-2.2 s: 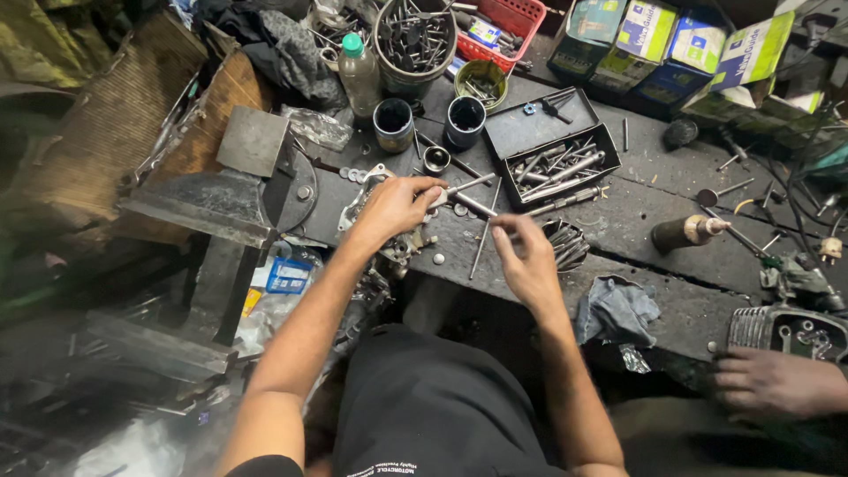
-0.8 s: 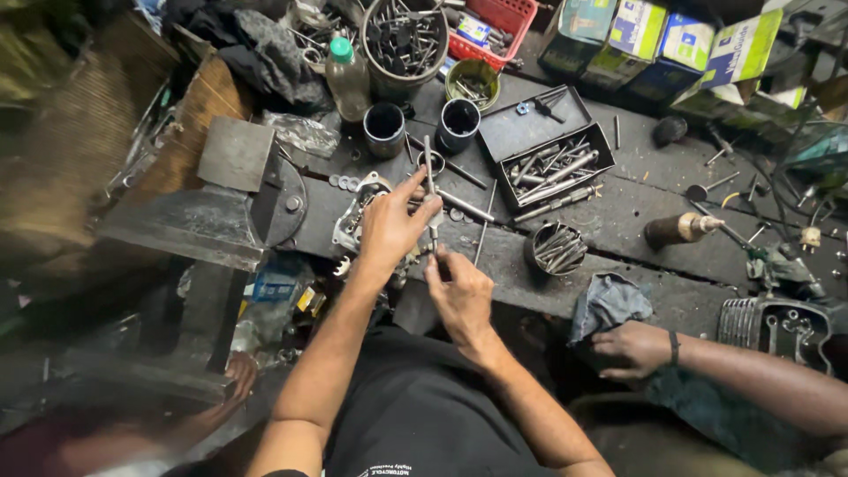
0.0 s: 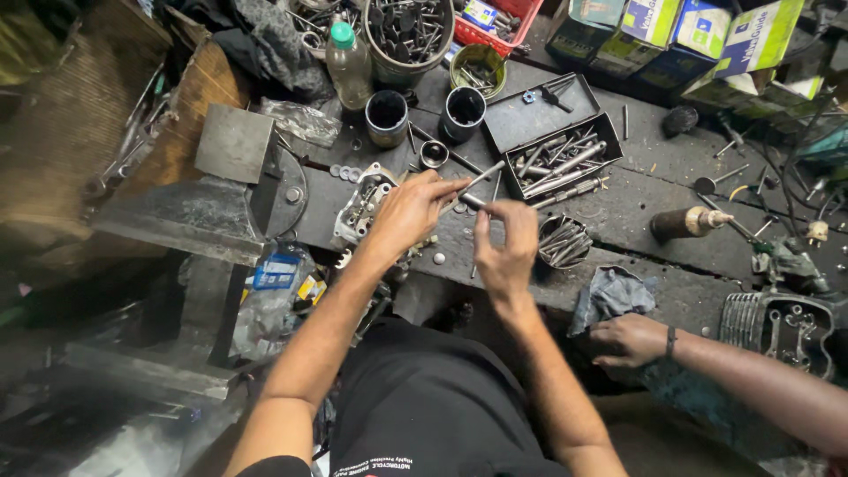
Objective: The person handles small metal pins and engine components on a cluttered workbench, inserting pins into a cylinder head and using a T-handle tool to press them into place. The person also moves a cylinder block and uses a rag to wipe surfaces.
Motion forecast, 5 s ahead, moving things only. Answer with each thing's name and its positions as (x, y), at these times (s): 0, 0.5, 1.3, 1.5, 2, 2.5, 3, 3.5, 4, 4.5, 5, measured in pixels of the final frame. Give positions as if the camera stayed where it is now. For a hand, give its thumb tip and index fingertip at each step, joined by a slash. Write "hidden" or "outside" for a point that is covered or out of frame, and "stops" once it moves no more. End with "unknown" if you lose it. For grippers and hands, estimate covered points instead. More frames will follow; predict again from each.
T-handle tap wrench: (448, 197) (446, 196) (444, 200) (441, 202) (442, 213) (449, 222) (443, 211) (442, 230) (453, 259) (467, 276) (473, 288)
short steel threading tap: hidden hidden hidden hidden hidden hidden hidden (448, 242) (491, 276) (519, 253) (514, 254)
left hand: (453, 199)/(464, 183) (440, 199)/(436, 183) (446, 190)/(441, 180) (446, 189)/(426, 151) (448, 205)/(422, 164) (456, 203)/(457, 180) (448, 197)/(438, 192) (439, 223)/(454, 223) (474, 259)/(466, 264) (492, 279)/(479, 282) (487, 299)/(485, 277)
right hand: (477, 214)/(483, 204) (472, 204)/(462, 192) (455, 223)/(458, 212) (448, 225)/(456, 218) (434, 231)/(446, 193) (433, 234)/(461, 203) (433, 231)/(453, 192) (473, 254)/(482, 224) (520, 285)/(519, 274) (524, 266)/(530, 268) (532, 271)/(536, 264)

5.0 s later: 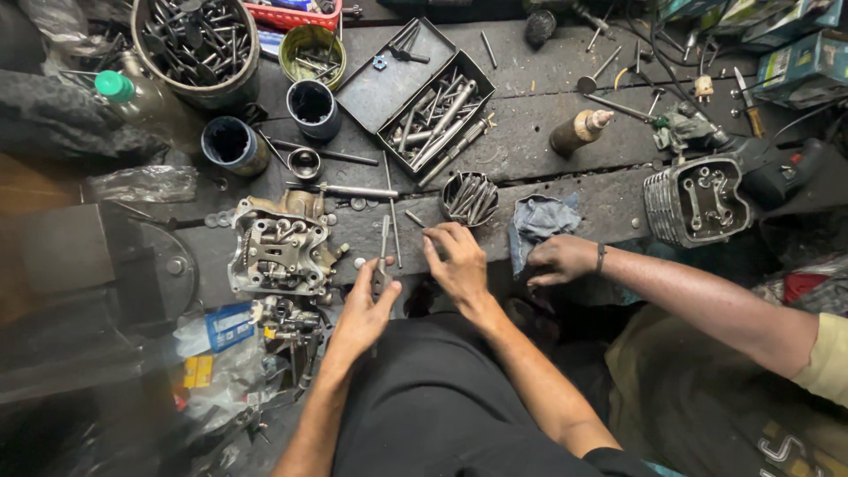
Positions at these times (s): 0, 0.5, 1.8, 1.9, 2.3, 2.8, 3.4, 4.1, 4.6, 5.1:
T-handle tap wrench: (380, 280) (394, 284) (400, 281) (398, 282) (378, 290) (360, 301) (364, 303) (376, 290) (402, 288) (397, 286)
long steel threading tap: hidden hidden (512, 188) (517, 182) (388, 205) (295, 197) (310, 196) (440, 241) (514, 192) (483, 186)
left hand: (397, 286)/(389, 263) (406, 298)/(398, 260) (409, 296)/(403, 258) (407, 297)/(401, 258) (385, 305)/(376, 265) (369, 316)/(357, 278) (372, 319)/(359, 279) (387, 294)/(382, 267) (414, 292)/(408, 266) (408, 290)/(401, 265)
right hand: (428, 240)/(429, 232) (455, 186)/(461, 164) (533, 169)/(527, 163) (535, 169)/(522, 165) (393, 216)/(388, 195) (315, 224)/(306, 213) (337, 216)/(325, 206) (429, 244)/(434, 235) (503, 192)/(510, 180) (478, 187)/(480, 172)

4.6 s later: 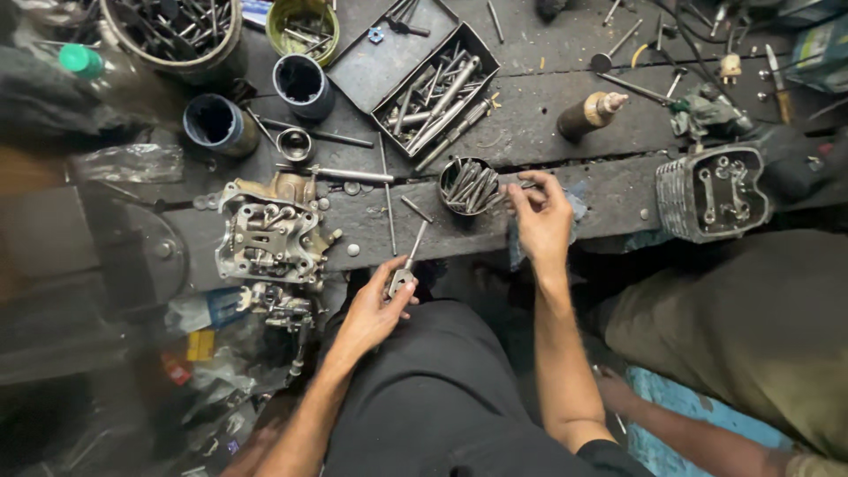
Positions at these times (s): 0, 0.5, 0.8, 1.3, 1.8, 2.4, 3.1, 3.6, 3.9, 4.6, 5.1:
T-handle tap wrench: (400, 282) (395, 280) (393, 280) (377, 289) (368, 296) (364, 295) (384, 293) (405, 272) (440, 252) (436, 229) (384, 237)
long steel threading tap: (522, 188) (489, 181) (472, 190) (395, 183) (311, 175) (322, 171) (409, 202) (554, 193) (527, 181) (510, 210) (407, 228)
left hand: (412, 287)/(407, 259) (406, 285)/(400, 258) (404, 284)/(398, 259) (388, 292)/(382, 265) (378, 300)/(373, 271) (373, 297)/(369, 268) (391, 301)/(391, 267) (418, 270)/(414, 249) (453, 252)/(446, 232) (451, 243)/(424, 213) (402, 253)/(372, 220)
right hand: (510, 188)/(518, 176) (484, 182)/(487, 165) (473, 185)/(480, 173) (379, 206)/(361, 189) (335, 202)/(324, 192) (352, 191)/(348, 185) (405, 218)/(404, 193) (568, 181)/(569, 175) (532, 175)/(534, 170) (519, 216)/(523, 204) (426, 231)/(425, 218)

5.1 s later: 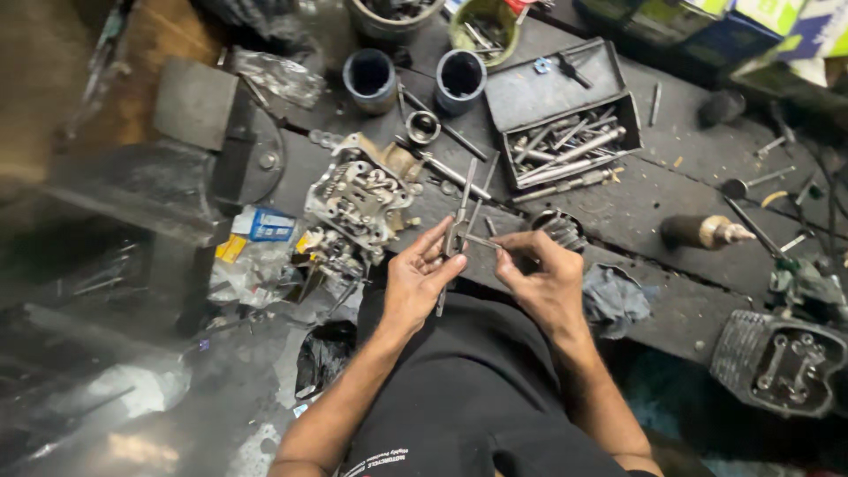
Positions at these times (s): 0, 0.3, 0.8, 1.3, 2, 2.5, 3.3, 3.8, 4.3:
T-handle tap wrench: (454, 238) (427, 234) (415, 237) (410, 241) (400, 184) (401, 185) (410, 183) (411, 178) (411, 192)
long steel threading tap: (482, 242) (449, 240) (428, 239) (437, 243) hidden hidden hidden hidden hidden
left hand: (463, 261)/(451, 219) (439, 255)/(422, 212) (424, 261)/(406, 216) (405, 262)/(404, 225) (394, 188)/(397, 182) (404, 183)/(403, 181) (409, 177)/(412, 134) (392, 242)/(400, 217) (358, 188)/(361, 181)
right hand: (498, 253)/(503, 242) (472, 257)/(478, 243) (451, 245)/(450, 228) (456, 250)/(454, 235) (473, 212)/(465, 196) (480, 209)/(473, 198) (410, 227)/(416, 224) (426, 140)/(424, 121) (456, 202)/(459, 189)

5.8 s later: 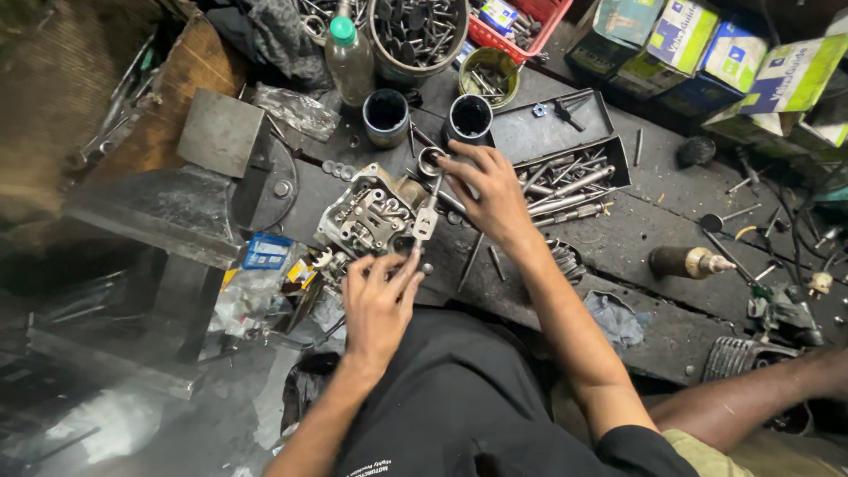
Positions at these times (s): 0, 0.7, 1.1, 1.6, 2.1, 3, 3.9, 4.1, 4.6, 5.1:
left hand: (423, 279)/(419, 255) (389, 281)/(392, 267) (360, 252)/(377, 241) (381, 170)/(403, 172) (419, 206)/(431, 192) (368, 232)/(372, 224) (395, 268)/(394, 252) (380, 273)/(386, 261) (375, 205)/(386, 202) (464, 169)/(469, 172)
right hand: (450, 182)/(444, 162) (463, 198)/(460, 179) (478, 226)/(481, 212) (448, 278)/(458, 283) (441, 236)/(451, 236) (479, 228)/(479, 226) (457, 202)/(459, 189) (453, 197)/(460, 188) (468, 252)/(478, 254) (398, 258)/(412, 270)

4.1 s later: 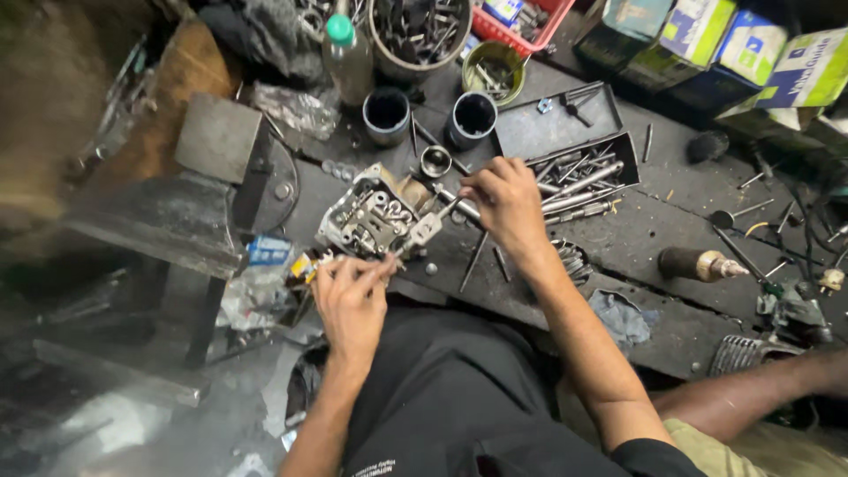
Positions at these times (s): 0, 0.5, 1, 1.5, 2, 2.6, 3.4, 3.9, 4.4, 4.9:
T-handle tap wrench: (425, 228) (433, 226) (435, 214) (435, 209) (434, 224) (419, 217) (426, 235) (421, 212) (426, 204) (426, 221)
left hand: (385, 270)/(391, 257) (380, 199)/(391, 196) (472, 162)/(477, 165) (390, 237)/(392, 222) (378, 193)/(386, 196) (436, 157)/(444, 156) (439, 295)/(437, 267) (445, 256)/(431, 218) (443, 247)/(419, 207) (454, 248)/(438, 209)
right hand: (460, 192)/(467, 183) (475, 249)/(485, 250) (403, 254)/(417, 265) (490, 197)/(497, 188) (476, 256)/(487, 257) (398, 268)/(412, 264) (420, 222)/(429, 179) (423, 224)/(421, 185) (423, 220)/(437, 190) (432, 233)/(423, 212)

